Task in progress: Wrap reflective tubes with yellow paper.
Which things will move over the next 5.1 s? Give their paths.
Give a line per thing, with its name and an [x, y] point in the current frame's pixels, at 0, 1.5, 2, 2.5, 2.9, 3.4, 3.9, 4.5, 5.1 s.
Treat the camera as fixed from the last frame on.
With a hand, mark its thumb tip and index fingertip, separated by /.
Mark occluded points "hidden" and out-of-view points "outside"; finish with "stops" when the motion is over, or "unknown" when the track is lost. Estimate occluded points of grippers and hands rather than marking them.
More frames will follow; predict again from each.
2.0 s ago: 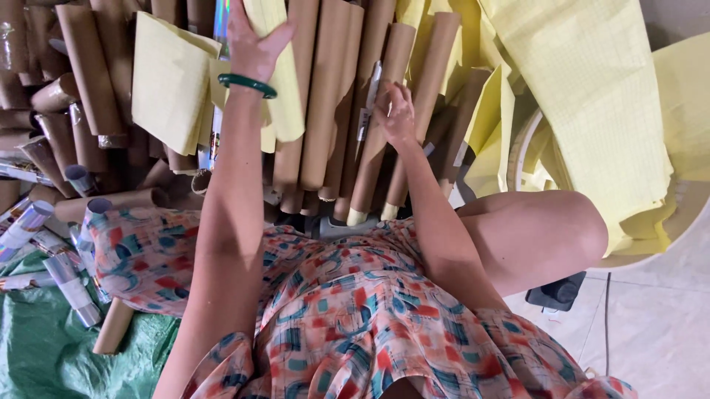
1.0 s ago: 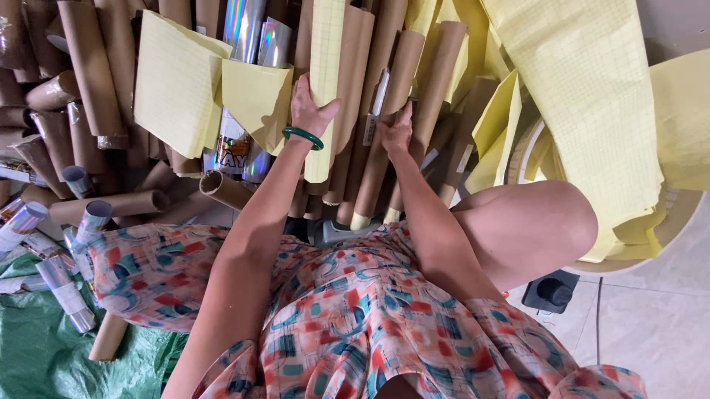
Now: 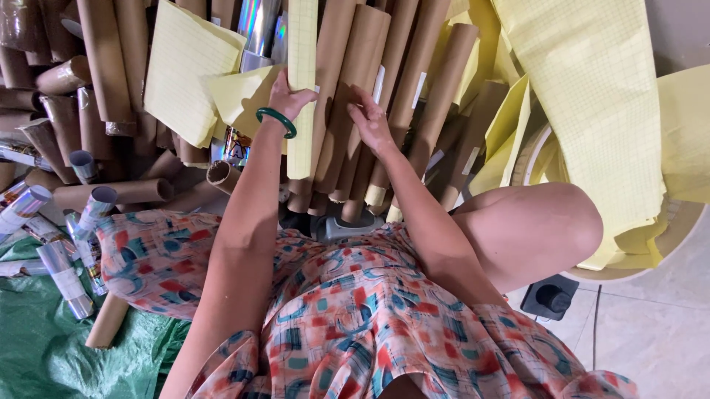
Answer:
rolled yellow grid paper: [302, 78] [334, 102] [333, 25] outside outside outside outside outside outside
cardboard tube with white label: [352, 94] [422, 67] [341, 111] [280, 172] [255, 194] [262, 194] [164, 361] outside [210, 303]
left hand: [314, 94]/[298, 71] [332, 118]/[350, 107] unknown
right hand: [351, 107]/[354, 86] [421, 65]/[461, 34] [336, 108]/[360, 60] [328, 117]/[341, 61] [317, 122]/[325, 59] [317, 122]/[324, 60] [327, 114]/[337, 36] [316, 125]/[326, 38] [328, 104]/[347, 36]

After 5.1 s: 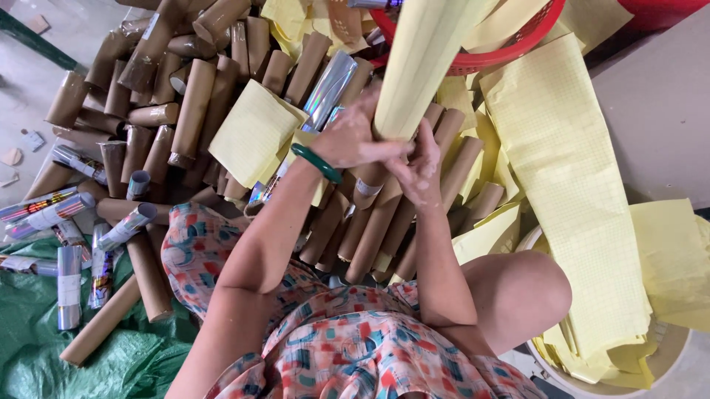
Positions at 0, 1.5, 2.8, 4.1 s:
rolled yellow grid paper: [424, 50] [398, 136] [506, 109] hidden
cardboard tube with white label: [374, 175] [395, 150] [451, 139] [434, 171]
small yellow paper piece: [314, 177] [314, 177] [314, 177] [338, 151]
left hand: [409, 154]/[412, 85] [391, 132]/[402, 118] [416, 195]/[407, 151] [334, 163]/[318, 135]
right hand: [380, 154]/[401, 114] [380, 160]/[409, 127] [480, 131]/[500, 117] [390, 175]/[393, 163]

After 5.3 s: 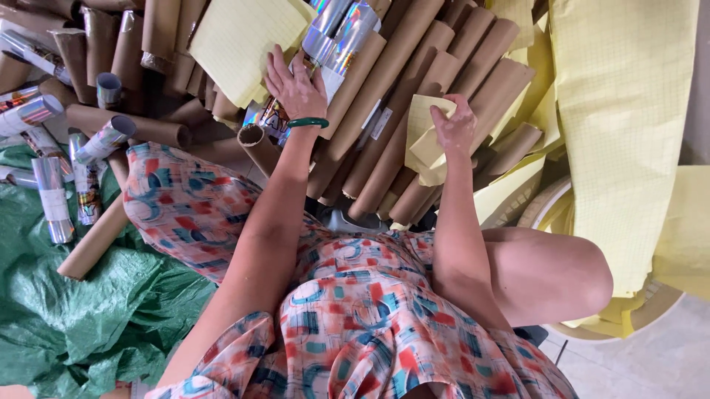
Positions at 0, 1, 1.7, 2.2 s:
small yellow paper piece: [428, 135] [510, 102] [494, 126] [494, 126]
folded yellow grid paper sheet: [250, 39] [628, 93] [587, 173] [581, 212]
short holographic roll: [300, 73] [300, 73] [317, 57] [356, 109]
silver holographic roll: [344, 50] [344, 50] [344, 50] [369, 61]
left hand: [316, 67]/[298, 49] [386, 102]/[388, 97] [319, 84]/[296, 49] [346, 85]/[326, 58]
right hand: [432, 107]/[446, 98] [527, 122]/[526, 102] [597, 151]/[579, 118] [618, 151]/[630, 145]

